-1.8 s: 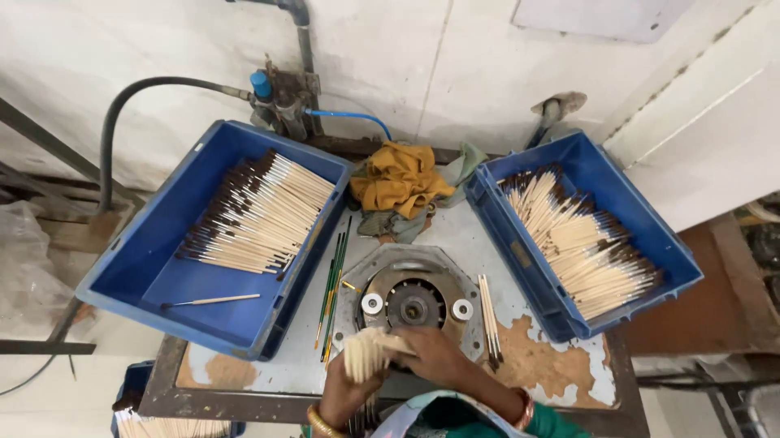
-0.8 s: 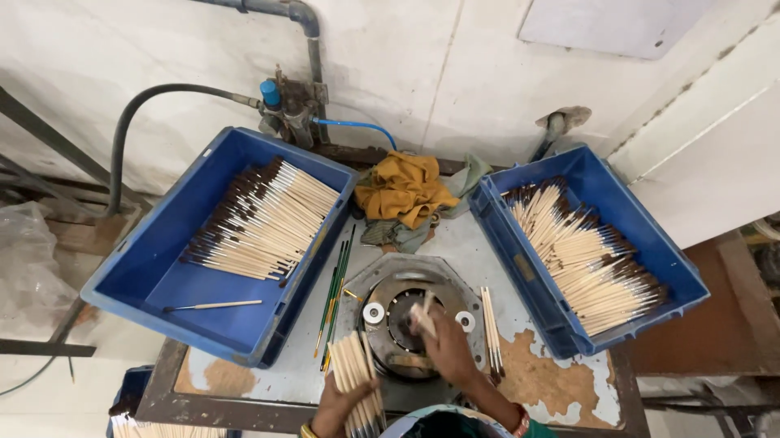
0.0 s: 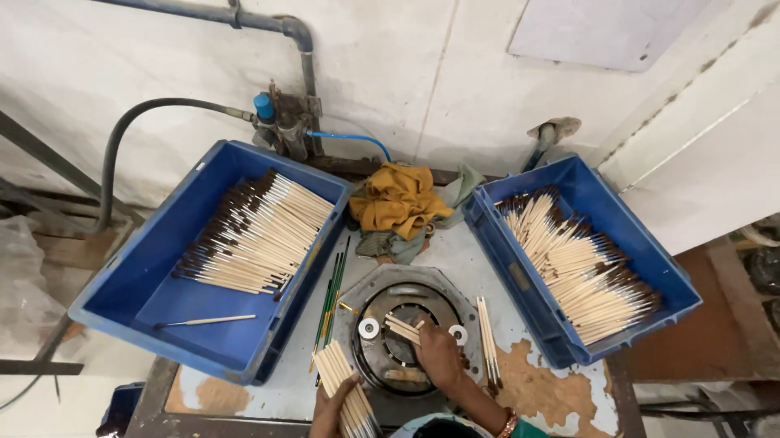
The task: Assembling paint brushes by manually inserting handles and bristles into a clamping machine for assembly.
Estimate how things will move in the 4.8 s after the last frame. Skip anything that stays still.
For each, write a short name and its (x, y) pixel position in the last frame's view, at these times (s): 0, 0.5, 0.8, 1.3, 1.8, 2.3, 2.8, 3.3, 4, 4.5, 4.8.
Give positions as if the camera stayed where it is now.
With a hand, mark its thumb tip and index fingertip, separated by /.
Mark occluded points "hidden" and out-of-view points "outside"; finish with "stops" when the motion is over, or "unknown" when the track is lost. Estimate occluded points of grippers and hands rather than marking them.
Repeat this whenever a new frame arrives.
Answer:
large bundle of wooden paint brushes: (345, 389) (372, 382) (355, 382) (346, 383) (357, 381) (352, 390) (372, 385) (355, 389) (366, 412) (351, 413) (350, 399)
small bunch of wooden paint brushes: (411, 332) (403, 361) (420, 327) (413, 322) (440, 319) (415, 330) (412, 356) (422, 328) (431, 368) (422, 347) (420, 328)
left hand: (358, 381)/(353, 373) (384, 396)/(381, 365) (364, 373)/(362, 367) (361, 380)/(356, 371) (372, 375)/(363, 362) (363, 380)/(353, 367) (390, 390)/(380, 365) (362, 378)/(361, 374) (386, 411)/(380, 389) (363, 398)/(356, 393) (366, 400)/(361, 382)
right hand: (418, 336)/(421, 321) (399, 371)/(396, 354) (430, 333)/(427, 314) (420, 327)/(418, 309) (442, 337)/(434, 317) (422, 336)/(424, 314) (411, 368)/(411, 356) (430, 339)/(428, 316) (428, 375)/(413, 369) (431, 356)/(431, 339) (426, 338)/(427, 325)

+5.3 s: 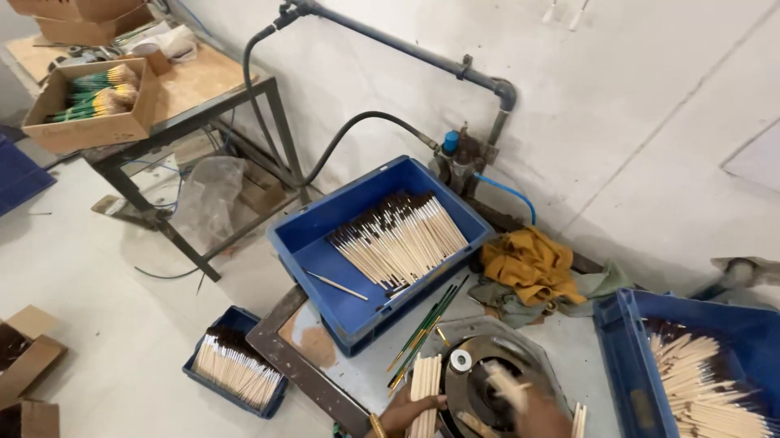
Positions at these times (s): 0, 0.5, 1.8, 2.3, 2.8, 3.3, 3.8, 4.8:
large bundle of wooden paint brushes: (425, 395) (421, 401) (416, 433) outside outside outside outside outside
small bunch of wooden paint brushes: (508, 387) (498, 388) (511, 406) outside outside outside (515, 430) (532, 419)
left hand: (442, 402)/(436, 382) (433, 403)/(429, 390) (433, 433)/(431, 419) outside/(445, 437) outside outside outside outside/(463, 437)
right hand: (501, 413)/(509, 381) (500, 404)/(516, 377) (499, 430)/(515, 394) outside (478, 422)/(478, 413) (484, 423)/(488, 411) (517, 430)/(515, 410) (505, 420)/(504, 422)

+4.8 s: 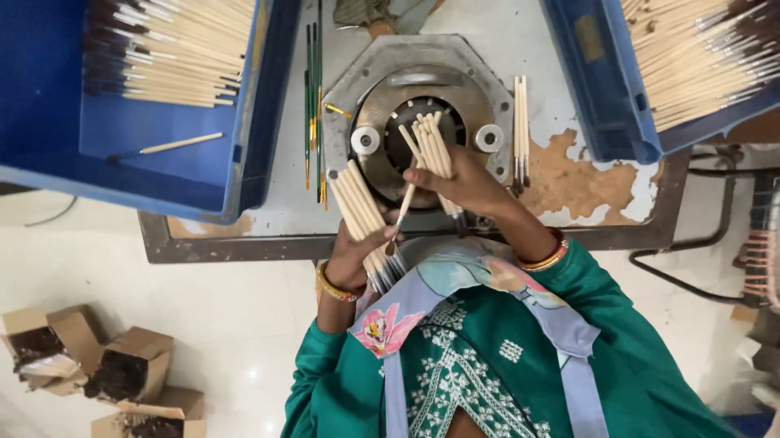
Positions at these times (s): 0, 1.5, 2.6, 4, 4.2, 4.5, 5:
large bundle of wooden paint brushes: (367, 225) (341, 227) (137, 106) (147, 62) (122, 90) (129, 124) (136, 110)
small bunch of wooden paint brushes: (434, 162) (467, 170) outside stops
left hand: (388, 230)/(381, 208) (349, 209)/(349, 198) (151, 97)/(152, 86) (174, 80)/(140, 44) (153, 82)/(100, 44) (137, 99)/(94, 83) (92, 82)/(93, 70)
right hand: (410, 176)/(412, 171) (453, 155)/(445, 146) outside (615, 82)/(625, 84) (618, 82)/(629, 85) (623, 79)/(633, 84) (533, 96)/(536, 75)

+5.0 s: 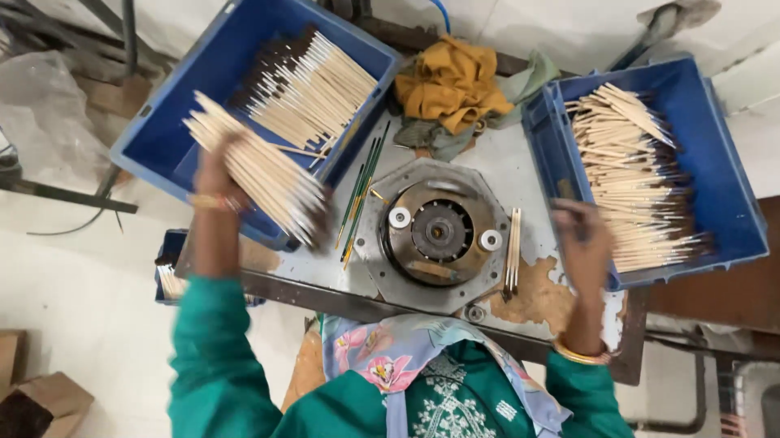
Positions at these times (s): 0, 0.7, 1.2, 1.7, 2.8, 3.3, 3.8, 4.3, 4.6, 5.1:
large bundle of wooden paint brushes: (261, 170) (382, 313) (354, 309) (358, 319) (383, 308) (370, 315) (389, 302) (368, 311) (374, 313) (376, 303)
small bunch of wooden paint brushes: hidden hidden hidden (493, 251) (437, 281) (446, 255) (420, 290) (446, 254) (445, 256) (480, 254)
left hand: (248, 146)/(245, 140) (385, 305)/(387, 270) (356, 284)/(351, 270) (358, 288)/(352, 271) (400, 305)/(395, 280) (377, 295)/(369, 274) (406, 302)/(402, 279) (374, 294)/(370, 276) (384, 296)/(378, 278) (396, 294)/(389, 277)
right hand: (553, 221)/(555, 208) (388, 288)/(393, 246) (441, 294)/(434, 296) (484, 253)/(477, 247) (436, 289)/(434, 281) (447, 260)/(450, 248) (437, 286)/(434, 278) (452, 264)/(450, 249) (450, 264)/(453, 247) (464, 269)/(455, 252)

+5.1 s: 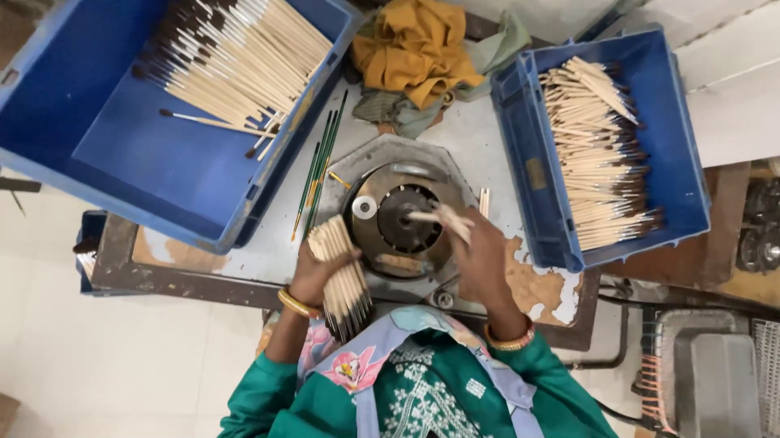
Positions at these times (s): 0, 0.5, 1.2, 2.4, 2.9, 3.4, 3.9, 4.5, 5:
large bundle of wooden paint brushes: (340, 275) (338, 284) (340, 280) (334, 287) (337, 280) (339, 280) (338, 279) (360, 281) (332, 287)
small bunch of wooden paint brushes: (452, 221) (407, 218) (414, 215) (407, 221) (413, 215) (412, 216) (405, 218) (399, 267) (412, 229)
left hand: (362, 265)/(354, 246) (346, 268)/(335, 240) (348, 253)/(347, 238) (343, 261)/(341, 248) (351, 267)/(344, 244) (352, 258)/(349, 241) (350, 270)/(345, 246) (379, 283)/(378, 246) (334, 261)/(324, 242)
right hand: (435, 237)/(425, 219) (413, 228)/(418, 210) (430, 222)/(423, 208) (418, 232)/(420, 209) (418, 228)/(419, 208) (430, 230)/(428, 210) (415, 228)/(417, 206) (402, 278)/(402, 262) (423, 232)/(423, 206)

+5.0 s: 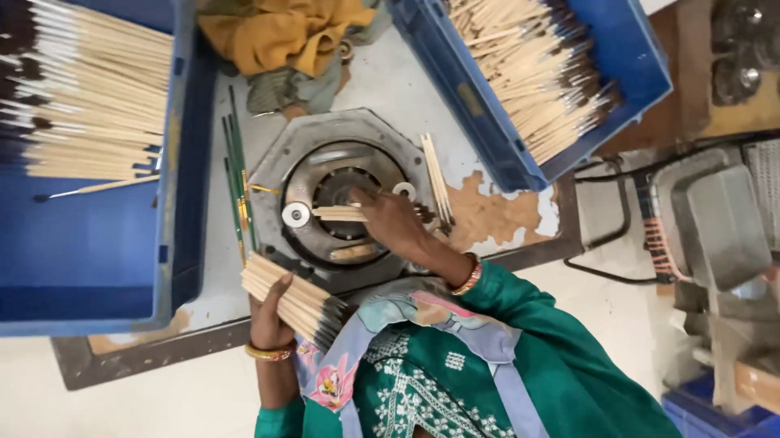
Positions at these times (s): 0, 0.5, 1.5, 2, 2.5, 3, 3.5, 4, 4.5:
large bundle of wooden paint brushes: (295, 302) (298, 300) (298, 296) (306, 299) (306, 296) (305, 292) (300, 297) (318, 285) (304, 300)
small bunch of wooden paint brushes: (353, 214) (324, 246) (343, 210) (369, 210) (363, 200) (379, 233) (349, 212) (345, 268) (353, 217)
left hand: (286, 277)/(272, 260) (311, 286)/(291, 260) (307, 283)/(291, 267) (310, 276)/(297, 256) (308, 275)/(294, 257) (321, 281)/(306, 255) (302, 280)/(290, 265) (333, 287)/(312, 255) (302, 279)/(294, 266)
right hand: (367, 212)/(355, 187) (351, 247)/(334, 219) (362, 219)/(345, 191) (378, 223)/(370, 205) (364, 207)/(361, 183) (363, 244)/(355, 230) (365, 221)/(357, 190) (352, 268)/(340, 255) (364, 221)/(357, 200)

